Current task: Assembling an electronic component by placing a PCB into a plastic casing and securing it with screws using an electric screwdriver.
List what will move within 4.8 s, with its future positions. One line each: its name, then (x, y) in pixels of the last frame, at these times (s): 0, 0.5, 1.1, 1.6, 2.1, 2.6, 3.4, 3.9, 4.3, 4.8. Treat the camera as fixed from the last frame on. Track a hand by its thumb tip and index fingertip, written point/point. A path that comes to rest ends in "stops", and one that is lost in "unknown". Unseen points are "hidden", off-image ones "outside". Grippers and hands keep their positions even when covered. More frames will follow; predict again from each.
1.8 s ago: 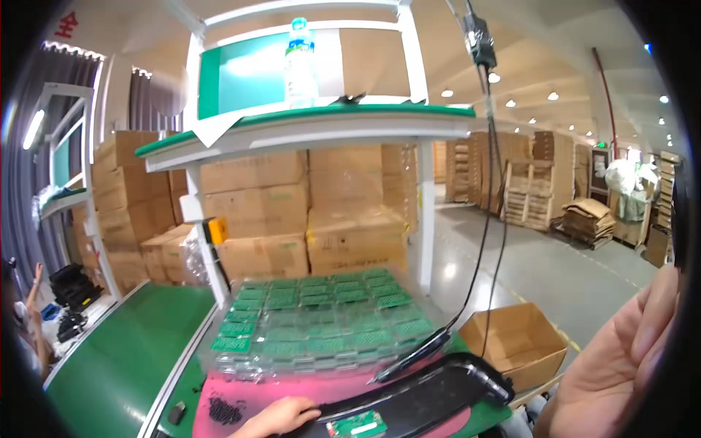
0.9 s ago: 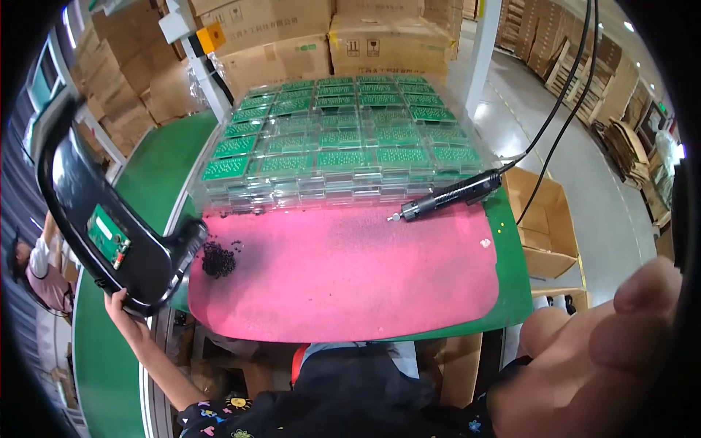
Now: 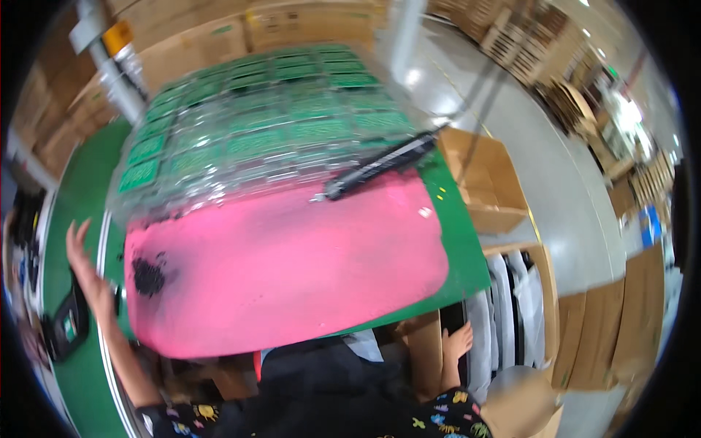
black plastic casing: (452, 328) (516, 304) (345, 272) (350, 267) (326, 269) (325, 275) stops
green circuit board: (353, 80) (353, 80) (353, 80) (357, 76) (285, 132) (283, 220) (305, 265) stops
left hand: (97, 240)/(80, 213) (197, 224)/(198, 206) (222, 254)/(212, 240) (225, 265)/(251, 257) (206, 256)/(213, 235) (248, 252)/(247, 199) (277, 296)/(276, 246) stops
right hand: (447, 332)/(471, 321) (529, 331)/(536, 320) (351, 203)/(364, 198) (382, 100)/(368, 80) (322, 124)/(290, 114) (330, 195)/(319, 173) (348, 280)/(340, 236) (345, 279)/(339, 239) (345, 280)/(339, 239) (347, 282)/(338, 233)

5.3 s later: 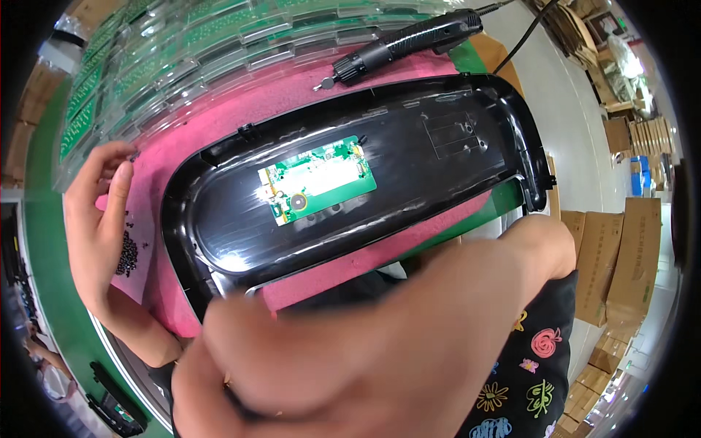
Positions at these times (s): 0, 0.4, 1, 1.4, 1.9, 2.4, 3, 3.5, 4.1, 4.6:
black electric screwdriver: (405, 46) (405, 46) (389, 26) (355, 18) (287, 169) (317, 177) (341, 142) (370, 113) (354, 75) (119, 253)
left hand: (131, 169)/(132, 153) (124, 227)/(110, 205) (137, 208)/(131, 197) (128, 211)/(126, 197) (261, 206)/(266, 190) (272, 206)/(276, 192) (258, 192)/(266, 177) (250, 207)/(273, 185) (246, 215)/(278, 184) (260, 187)/(271, 162)
right hand: (289, 287)/(276, 295) (420, 46)/outside outside outside (566, 126)/(510, 45) (544, 244)/(537, 122) (561, 169)/(536, 76) (485, 110)/(458, 38) (366, 61)/(348, 46) (614, 130)/outside

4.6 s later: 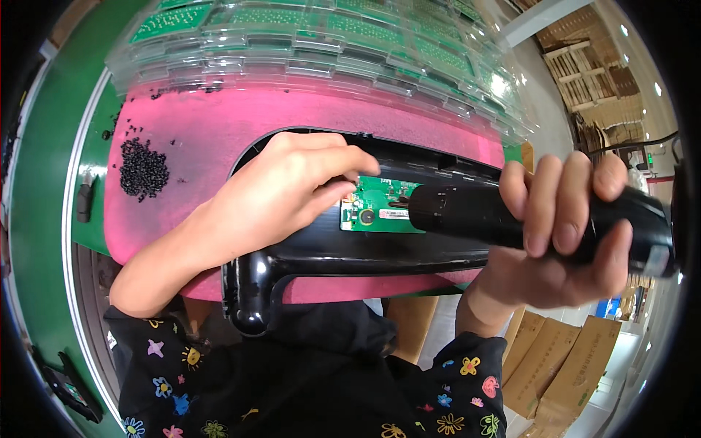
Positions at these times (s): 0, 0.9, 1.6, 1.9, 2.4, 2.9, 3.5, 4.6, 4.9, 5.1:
black electric screwdriver: (531, 221) (483, 180) (461, 169) (464, 136) (492, 211) (498, 229) (497, 236) (489, 229) (498, 225) (500, 236)
left hand: (340, 186)/(365, 170) (334, 178)/(347, 159) (322, 186)/(351, 156) (317, 179)/(353, 144) (340, 199)/(386, 153) (348, 205)/(394, 163) (345, 209)/(390, 167) (339, 219)/(385, 179) (357, 223)/(393, 188) (360, 224)/(378, 179)
right hand: (624, 245)/(608, 180) (515, 167)/(488, 118) (456, 148)/(439, 103) (427, 128)/(420, 96) (584, 244)/(566, 179) (587, 279)/(579, 209) (577, 302)/(577, 218) (588, 275)/(577, 207) (596, 272)/(585, 211) (593, 286)/(587, 220)

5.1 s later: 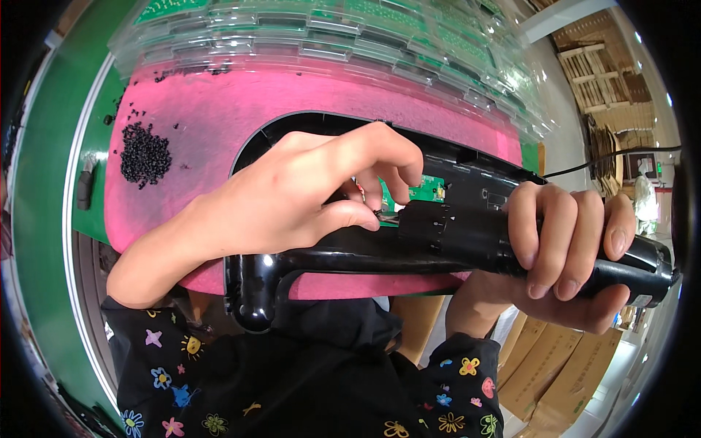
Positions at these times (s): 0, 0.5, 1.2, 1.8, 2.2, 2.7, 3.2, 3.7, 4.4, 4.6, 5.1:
black plastic casing: (389, 210) (389, 210) (389, 210) (389, 210) (389, 210) (389, 210) (391, 206) (388, 204) (388, 228) (387, 240) (393, 123)
green circuit board: (407, 198) (407, 198) (407, 198) (407, 198) (407, 198) (407, 198) (407, 198) (407, 198) (403, 230) (400, 250) (235, 231)
black electric screwdriver: (531, 246) (528, 234) (519, 235) (511, 230) (534, 247) (558, 232) (550, 232) (548, 230) (541, 185) (514, 145) (501, 133)
left hand: (380, 220)/(404, 174) (368, 196)/(374, 178) (363, 184)/(369, 171) (354, 208)/(351, 190) (366, 241)/(380, 212) (345, 190)/(351, 158) (336, 175)/(377, 120) (325, 170)/(369, 104) (321, 172)/(337, 145) (325, 194)/(317, 177) (103, 202)/(106, 177)
right hand: (617, 307)/(618, 239) (604, 285)/(592, 204) (547, 301)/(533, 201) (559, 282)/(535, 191) (627, 301)/(625, 237) (592, 251)/(577, 192) (590, 255)/(576, 199) (574, 279)/(556, 205) (597, 181)/(558, 150) (580, 172)/(560, 151) (542, 291)/(552, 293)

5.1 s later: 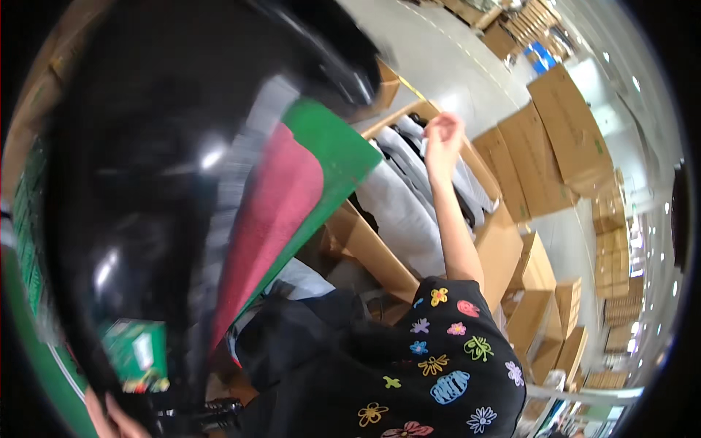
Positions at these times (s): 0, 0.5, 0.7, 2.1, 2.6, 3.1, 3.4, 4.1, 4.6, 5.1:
black plastic casing: hidden (371, 213) (371, 213) (371, 213) (371, 213) (371, 213) (371, 213) (371, 213) (402, 205) (406, 182)
white foam wrapping sheet: (400, 219) (400, 219) (400, 219) (408, 221) (404, 226) (410, 225) (413, 220) (414, 217) (417, 202) (417, 202)
right hand: (431, 129)/(443, 119) (363, 243)/(375, 221) (370, 236)/(389, 214) (390, 229)/(406, 198) (417, 202)/(422, 199) (366, 241)/(368, 223) (375, 230)/(390, 204) (405, 205)/(409, 203) (371, 230)/(381, 225) (410, 197)/(419, 200)

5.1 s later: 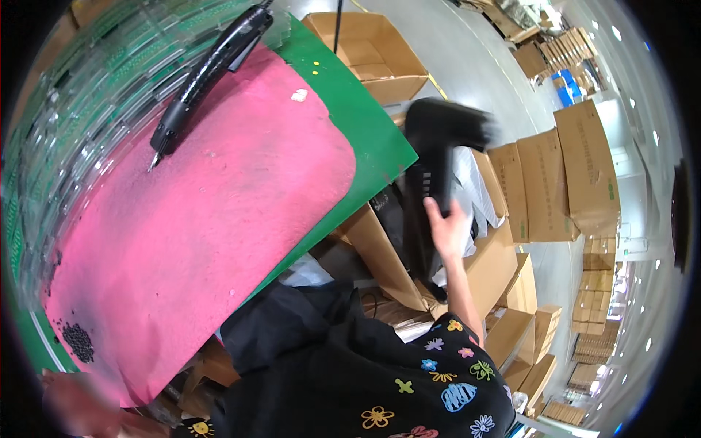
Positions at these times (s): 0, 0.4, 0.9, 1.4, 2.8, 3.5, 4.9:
black plastic casing: (433, 186) (291, 197) (175, 249) (185, 242) (224, 222) stops
green circuit board: hidden (25, 242) (25, 242) (26, 243) (176, 279) (160, 236) (132, 270)
right hand: (429, 199)/(436, 204) (382, 214)/(391, 214) (50, 214)/(38, 195) (19, 245)/(14, 222) (228, 236)/(214, 218) (238, 222)/(195, 178) (262, 125)/(237, 60)

